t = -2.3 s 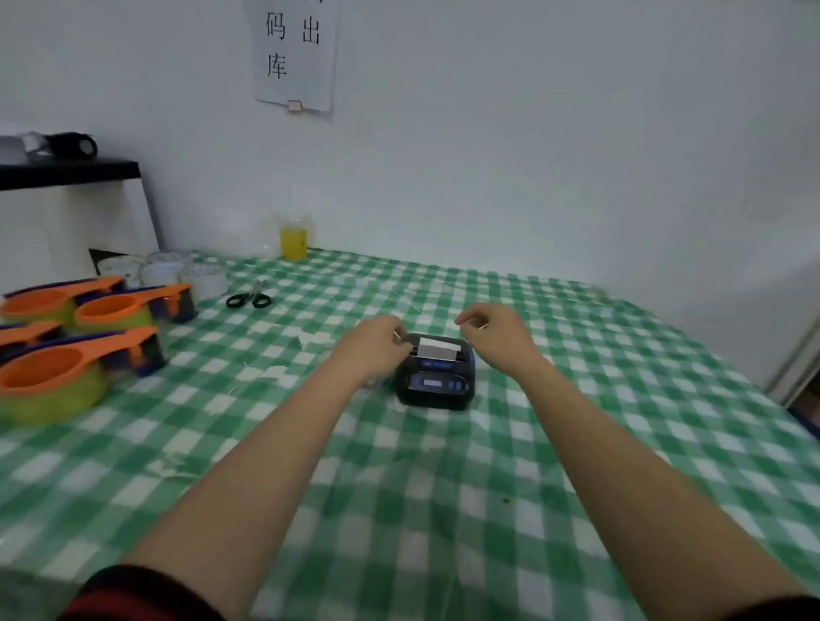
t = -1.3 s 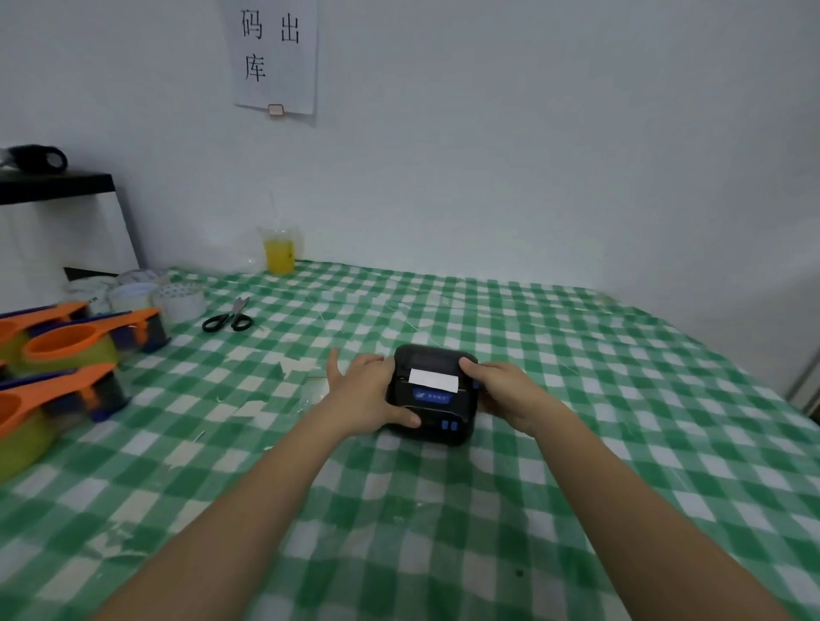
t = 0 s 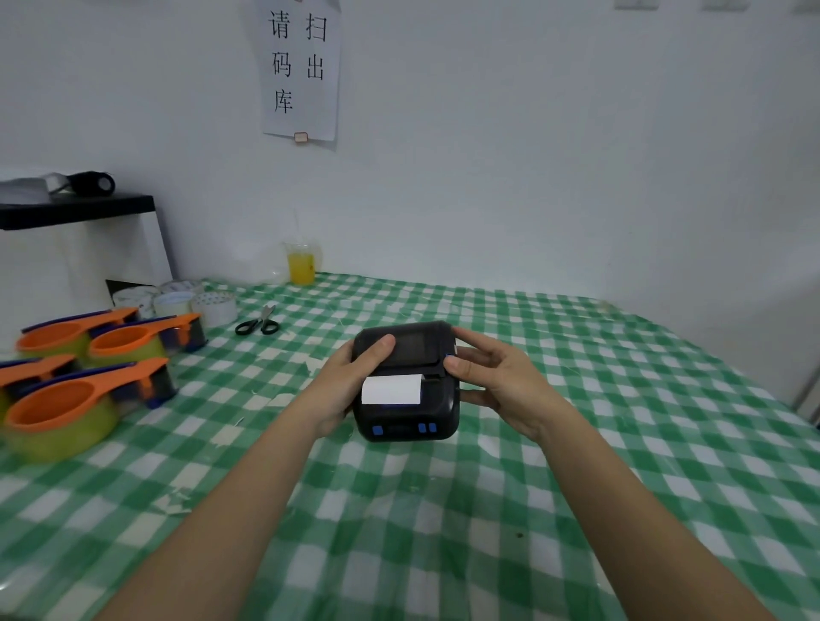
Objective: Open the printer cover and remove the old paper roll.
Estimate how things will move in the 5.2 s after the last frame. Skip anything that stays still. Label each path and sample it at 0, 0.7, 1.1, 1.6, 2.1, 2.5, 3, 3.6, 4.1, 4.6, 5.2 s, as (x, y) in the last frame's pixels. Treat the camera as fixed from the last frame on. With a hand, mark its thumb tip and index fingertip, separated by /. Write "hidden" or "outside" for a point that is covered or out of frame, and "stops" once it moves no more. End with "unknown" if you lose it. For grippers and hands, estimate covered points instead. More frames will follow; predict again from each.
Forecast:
black portable printer: (406, 382) (402, 390) (399, 401) (404, 405) (407, 427) (422, 422) (424, 421) (411, 433) (416, 437) stops
thin white paper roll: (392, 389) (390, 396) (383, 401) (395, 411) (410, 441) (419, 436) (421, 438) (407, 423) (414, 426) (410, 433) (409, 421)
left hand: (395, 337)/(398, 341) (390, 344)/(392, 339) (391, 352)/(394, 352) (390, 378)/(379, 327) (393, 422)/(394, 364) (391, 422)/(403, 358) (388, 414)/(399, 370) (370, 354)/(380, 368) (383, 348)/(375, 385) (373, 352)/(377, 357) (370, 363)/(374, 358)
right hand: (445, 362)/(444, 329) (442, 375)/(438, 335) (438, 388)/(431, 350) (443, 392)/(438, 359) (443, 409)/(434, 374) (456, 402)/(447, 366) (455, 398)/(450, 363) (448, 409)/(439, 384) (448, 412)/(442, 400) (397, 422)/(414, 421) (404, 417)/(407, 404)

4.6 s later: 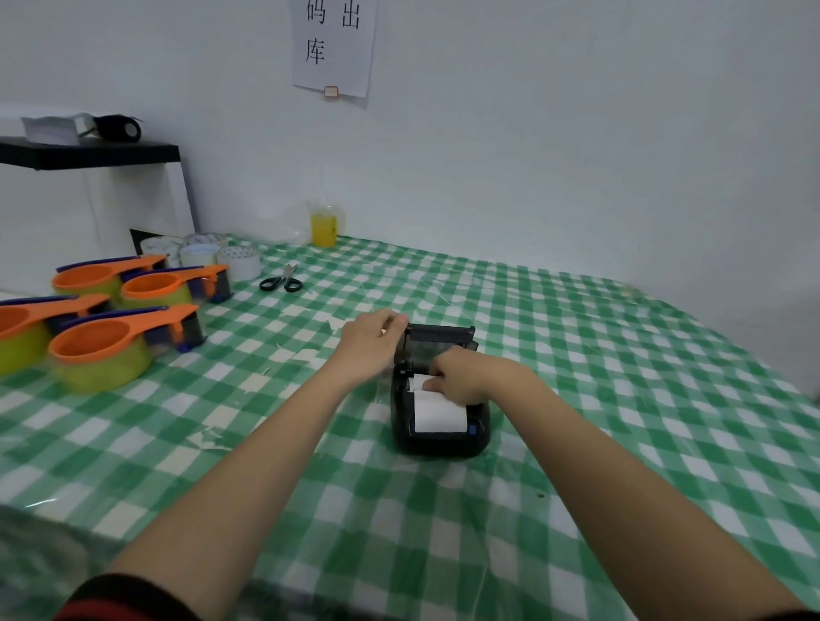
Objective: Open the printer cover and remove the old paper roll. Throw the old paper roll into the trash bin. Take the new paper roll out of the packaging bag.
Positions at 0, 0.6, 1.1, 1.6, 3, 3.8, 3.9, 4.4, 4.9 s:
black portable printer: (439, 402) (440, 400) (427, 408) (427, 408) (427, 408) (438, 398) (437, 397) (404, 399) (404, 399)
thin white paper roll: (433, 394) (434, 382) (330, 345) outside hidden hidden hidden hidden hidden
thick white paper roll: hidden hidden hidden (381, 352) (381, 352) (383, 345) (384, 348) (357, 340) (359, 300)
clear zip bag: hidden hidden hidden (373, 353) (373, 353) (382, 344) (383, 347) (357, 335) (356, 280)
left hand: (402, 312)/(404, 318) (399, 322)/(402, 319) (329, 346)/(330, 318) outside (350, 322)/(344, 320) (390, 361)/(385, 325) (391, 368)/(387, 329) (337, 311)/(335, 321) (336, 285)/(342, 283)
right hand: (422, 382)/(436, 384) (430, 378)/(433, 366) (323, 356)/(317, 322) outside (411, 315)/(397, 300) (458, 340)/(447, 325) (458, 340)/(447, 325) (451, 333)/(450, 305) (342, 308)/(361, 280)

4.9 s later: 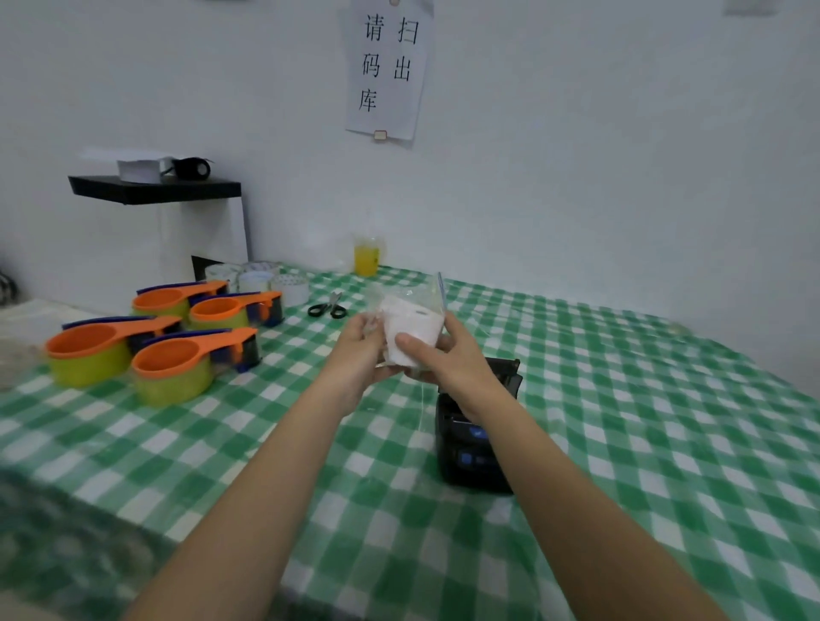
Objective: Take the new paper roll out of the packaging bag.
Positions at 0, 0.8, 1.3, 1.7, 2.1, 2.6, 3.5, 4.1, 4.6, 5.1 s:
thick white paper roll: (411, 330) (384, 363) (370, 401) (363, 415) (367, 412) (367, 412) (370, 409) (376, 370) (383, 363) (425, 340)
clear zip bag: (407, 311) (393, 348) (379, 395) (371, 401) (371, 394) (369, 400) (368, 399) (360, 376) (346, 372) (366, 370)
left hand: (389, 315)/(395, 313) (397, 340)/(380, 335) (383, 377)/(350, 354) (376, 371)/(376, 380) (358, 367)/(356, 376) (357, 378)/(358, 374) (359, 373)/(357, 371) (349, 344)/(348, 344) (320, 343)/(321, 345) (342, 334)/(327, 328)
right hand: (397, 338)/(413, 312) (410, 343)/(409, 349) (384, 386)/(386, 382) (373, 388)/(375, 390) (411, 375)/(400, 362) (372, 379)/(381, 389) (363, 392)/(375, 395) (355, 367)/(375, 352) (361, 369)/(385, 336) (402, 345)/(425, 312)

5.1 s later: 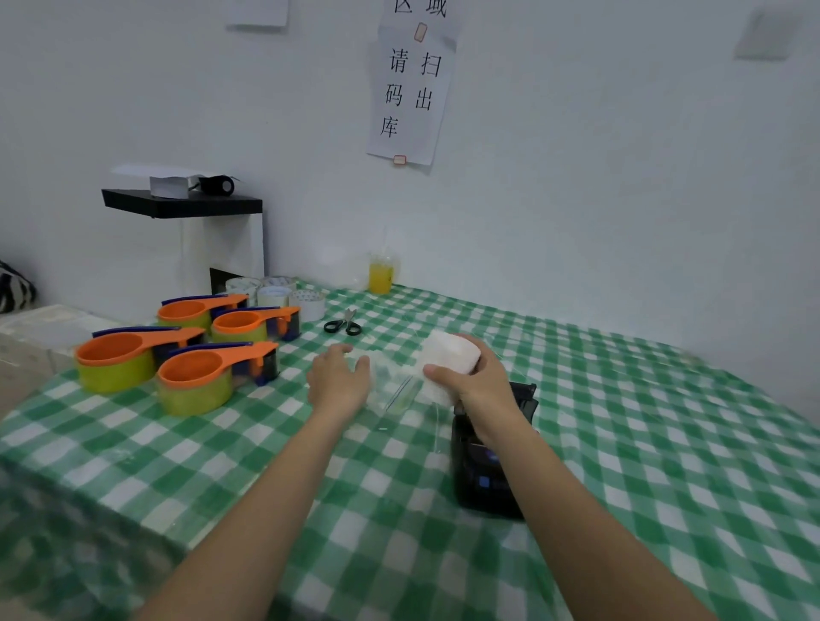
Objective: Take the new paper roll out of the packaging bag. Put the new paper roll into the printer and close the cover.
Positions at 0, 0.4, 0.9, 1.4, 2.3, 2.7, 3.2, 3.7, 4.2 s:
thick white paper roll: (447, 362) (472, 358) (489, 358) (482, 355) (485, 364) (502, 360) (511, 369) (503, 369) (512, 373)
left hand: (363, 353)/(348, 346) (478, 345)/(487, 363) (498, 364)/(479, 337) (498, 378)/(471, 322) (487, 345)/(485, 370) (486, 330)/(483, 347) (529, 388)/(507, 334) (518, 391)/(491, 337) (521, 397)/(512, 335)
right hand: (423, 366)/(446, 335) (444, 377)/(468, 324) (477, 389)/(481, 332) (496, 351)/(481, 340) (473, 389)/(492, 339) (496, 367)/(507, 347) (531, 345)/(515, 350) (547, 344)/(524, 353) (533, 343)/(515, 372)

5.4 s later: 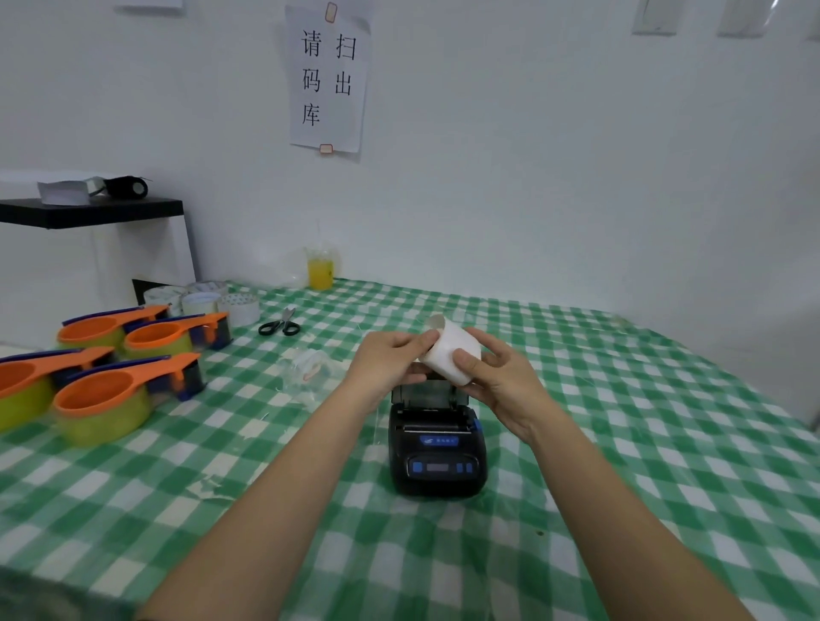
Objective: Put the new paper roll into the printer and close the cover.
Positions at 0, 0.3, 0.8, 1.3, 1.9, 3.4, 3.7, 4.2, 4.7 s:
thick white paper roll: (450, 351) (444, 378) (442, 387) (437, 399) (438, 401) (438, 406) (439, 402) (438, 405) (436, 410)
left hand: (438, 332)/(439, 344) (444, 387)/(433, 364) (445, 410)/(431, 377) (433, 424)/(421, 403) (430, 418)/(421, 413) (426, 412)/(416, 396) (428, 413)/(416, 411) (427, 424)/(416, 420) (427, 429)/(418, 429)
right hand: (454, 356)/(463, 331) (436, 391)/(455, 343) (444, 411)/(445, 366) (441, 423)/(455, 359) (446, 411)/(459, 369) (444, 396)/(452, 396) (446, 390)/(452, 394) (450, 400)/(449, 406) (453, 409)/(447, 412)

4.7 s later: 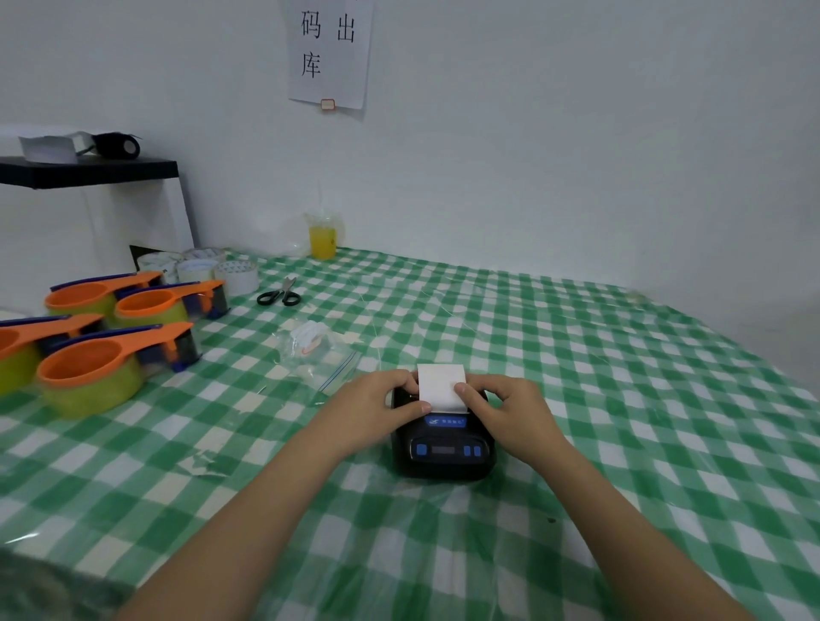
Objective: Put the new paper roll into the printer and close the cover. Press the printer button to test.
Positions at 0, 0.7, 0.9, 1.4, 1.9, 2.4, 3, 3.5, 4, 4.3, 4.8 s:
left hand: (432, 408)/(422, 409) (442, 430)/(429, 401) (436, 427)/(423, 374) (421, 443)/(411, 387) (418, 442)/(409, 384) (418, 446)/(405, 375) (419, 448)/(402, 379) stops
right hand: (460, 387)/(453, 390) (449, 381)/(456, 393) (451, 388)/(463, 368) (475, 443)/(472, 386) stops

